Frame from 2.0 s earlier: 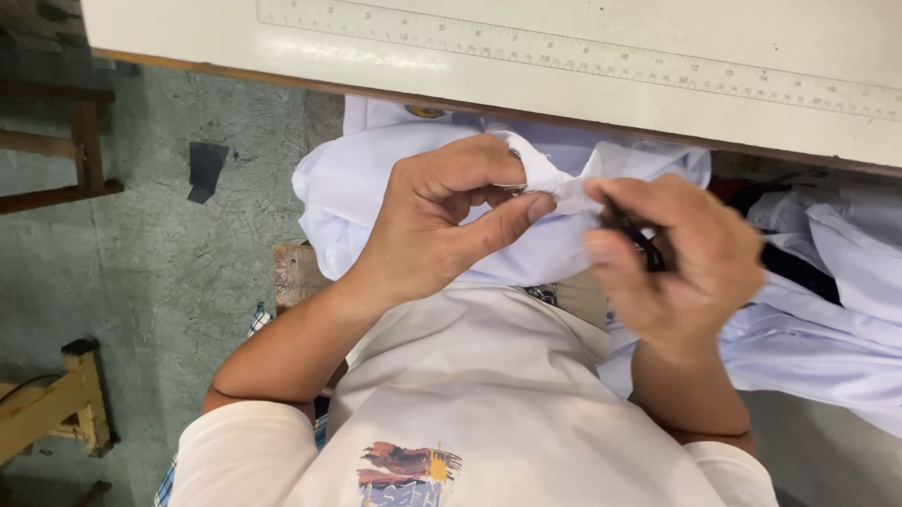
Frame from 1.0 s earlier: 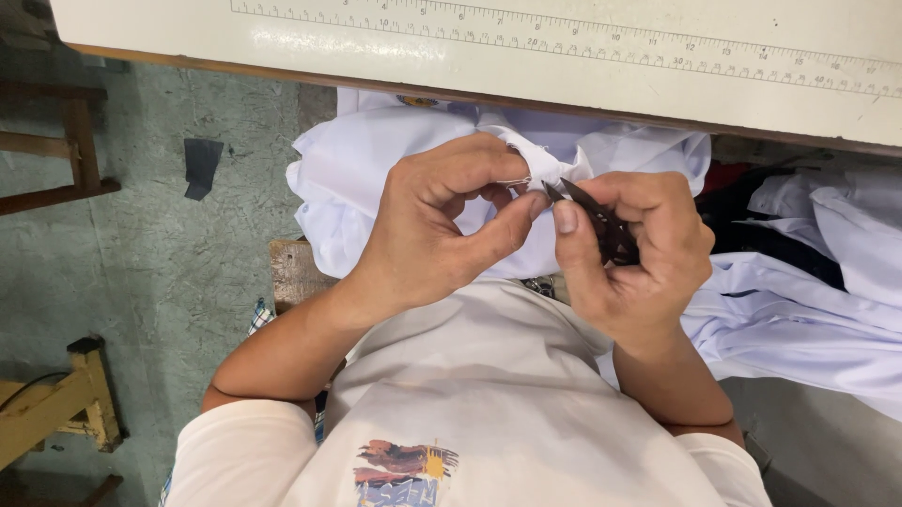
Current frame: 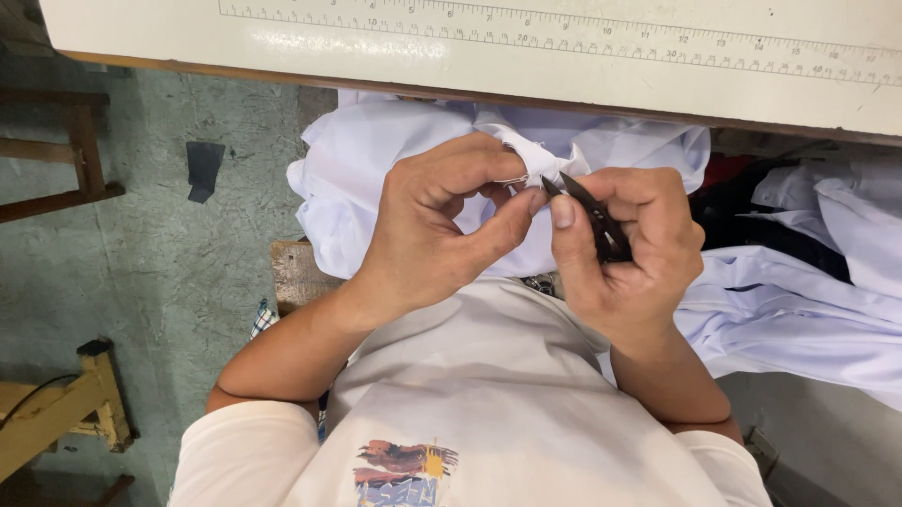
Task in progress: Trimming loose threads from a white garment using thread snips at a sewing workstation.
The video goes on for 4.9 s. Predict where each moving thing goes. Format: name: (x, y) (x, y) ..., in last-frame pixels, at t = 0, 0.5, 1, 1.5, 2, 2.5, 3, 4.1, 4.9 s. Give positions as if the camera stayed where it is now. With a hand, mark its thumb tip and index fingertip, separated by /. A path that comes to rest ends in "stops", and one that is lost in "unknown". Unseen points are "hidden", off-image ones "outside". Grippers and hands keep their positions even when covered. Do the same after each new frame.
black thread snips: (596, 221) (617, 227) (785, 191) (582, 197) (581, 190) (603, 186) (610, 219) (641, 213) (665, 215)
left hand: (539, 195)/(538, 184) (566, 206)/(561, 210) (530, 203)/(525, 203) (530, 202)/(520, 195) (529, 202)/(522, 195) (533, 204)/(519, 200) (542, 201)/(516, 204) (546, 200)/(518, 208) (552, 208)/(524, 217)
right hand: (565, 201)/(589, 191) (600, 217)/(632, 206) (763, 192)/(760, 198) (546, 201)/(570, 158) (559, 193)/(584, 160) (581, 204)/(605, 155) (576, 211)/(573, 209) (596, 207)/(584, 203) (616, 203)/(605, 197)

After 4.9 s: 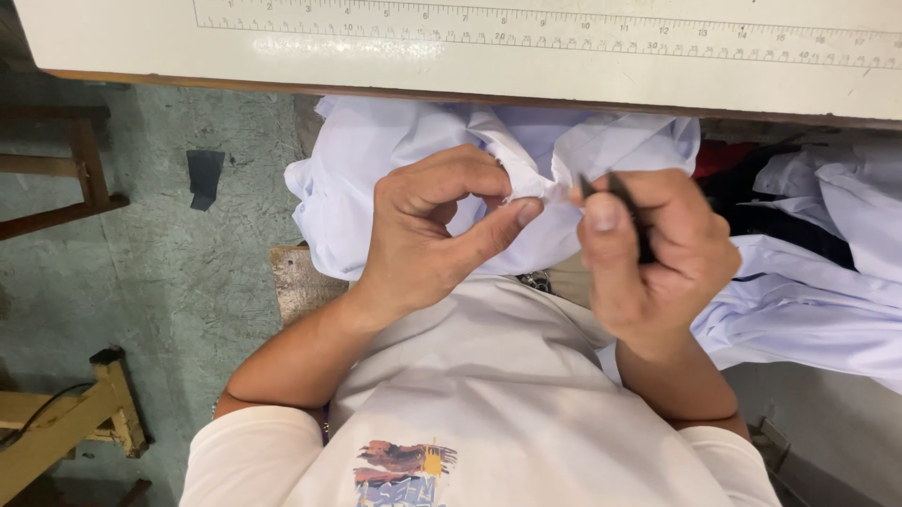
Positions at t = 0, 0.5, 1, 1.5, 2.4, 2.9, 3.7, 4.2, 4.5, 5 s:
black thread snips: (630, 215) (590, 220) (586, 219) (623, 203) (583, 195) outside stops
white garment: (524, 177) (524, 175) (523, 175) (527, 177) (517, 181) (521, 179) (493, 193) (461, 191) (472, 178) (472, 175)
left hand: (537, 207)/(509, 217) (535, 200)/(508, 211) (536, 203)/(517, 210) (544, 206)/(521, 211) (533, 207)/(505, 210) (510, 188)/(510, 201) (496, 217)/(481, 192) (443, 211)/(433, 147) (456, 191)/(453, 184) (471, 180)/(460, 171)
right hand: (600, 200)/(591, 194) (565, 210)/(559, 213) (567, 209)/(560, 205) (612, 214)/(609, 208) (556, 205)/(582, 169) outside (517, 209)/(471, 98) (493, 178)/(495, 164) (490, 173)/(490, 139) (496, 147)/(486, 148)

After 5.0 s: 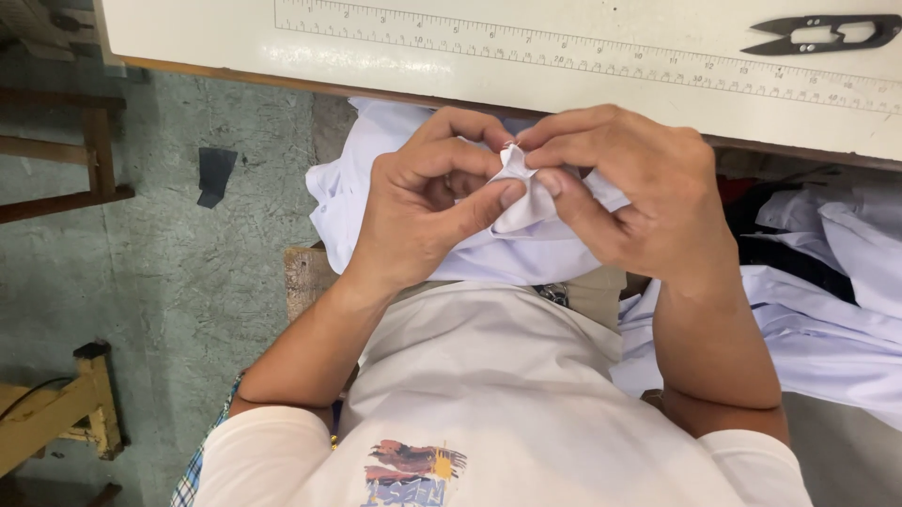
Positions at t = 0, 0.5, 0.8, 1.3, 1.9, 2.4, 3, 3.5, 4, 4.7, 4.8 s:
black thread snips: (825, 34) (818, 38) (775, 156) (625, 194) (625, 209) (626, 215) (630, 217) (630, 215) (623, 212) (625, 215) (648, 215)
white garment: (519, 186) (540, 187) (542, 178) (543, 177) (548, 169) (549, 177) stops
left hand: (516, 191)/(508, 181) (530, 198)/(527, 187) (537, 190)/(537, 171) (543, 191)/(542, 172) (550, 188)/(535, 182) (553, 195)/(540, 194) stops
right hand: (545, 162)/(535, 161) (792, 42)/(800, 8) (723, 120)/(736, 113) (579, 194)/(608, 171) (574, 210)/(590, 189) (584, 204)/(580, 203) (583, 204)/(582, 204) (582, 202)/(580, 205) (580, 198)/(575, 203) (586, 202)/(576, 204) (606, 207)/(600, 194)

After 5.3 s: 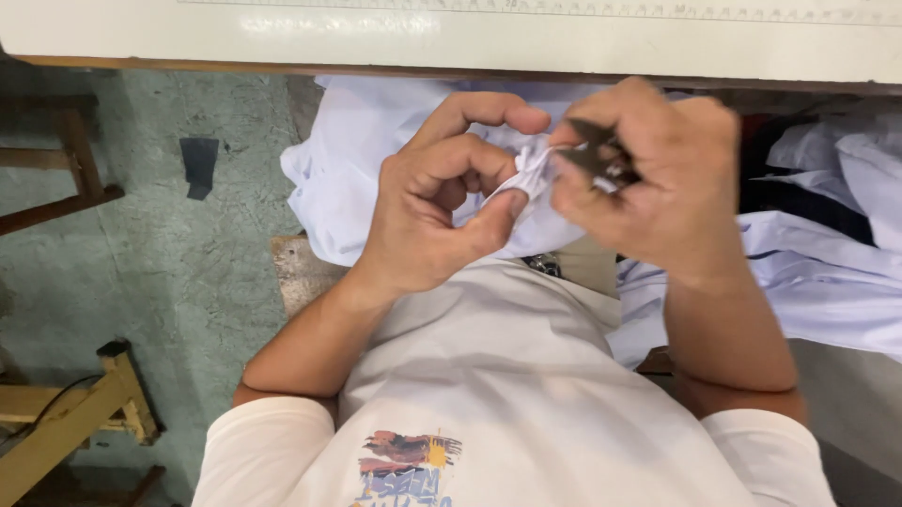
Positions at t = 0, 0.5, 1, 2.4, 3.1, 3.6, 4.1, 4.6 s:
black thread snips: (600, 155) (583, 185) (605, 213) (605, 165) (558, 193) (556, 190) (548, 185) (547, 190)
white garment: (521, 172) (503, 166) (516, 176) (516, 185) (509, 172) stops
left hand: (522, 198)/(517, 196) (512, 188)/(500, 187) (525, 192)/(508, 188) (529, 196)/(514, 195) (519, 192)/(513, 174) (523, 194)/(515, 178) (528, 189)/(522, 186) (527, 189)/(519, 192)
right hand: (561, 166)/(559, 151) (540, 177)/(538, 163) (573, 196)/(586, 178) (549, 169)/(560, 167) (553, 187)/(561, 177) (557, 187)/(565, 178) (550, 187)/(561, 171) (547, 191)/(555, 176)

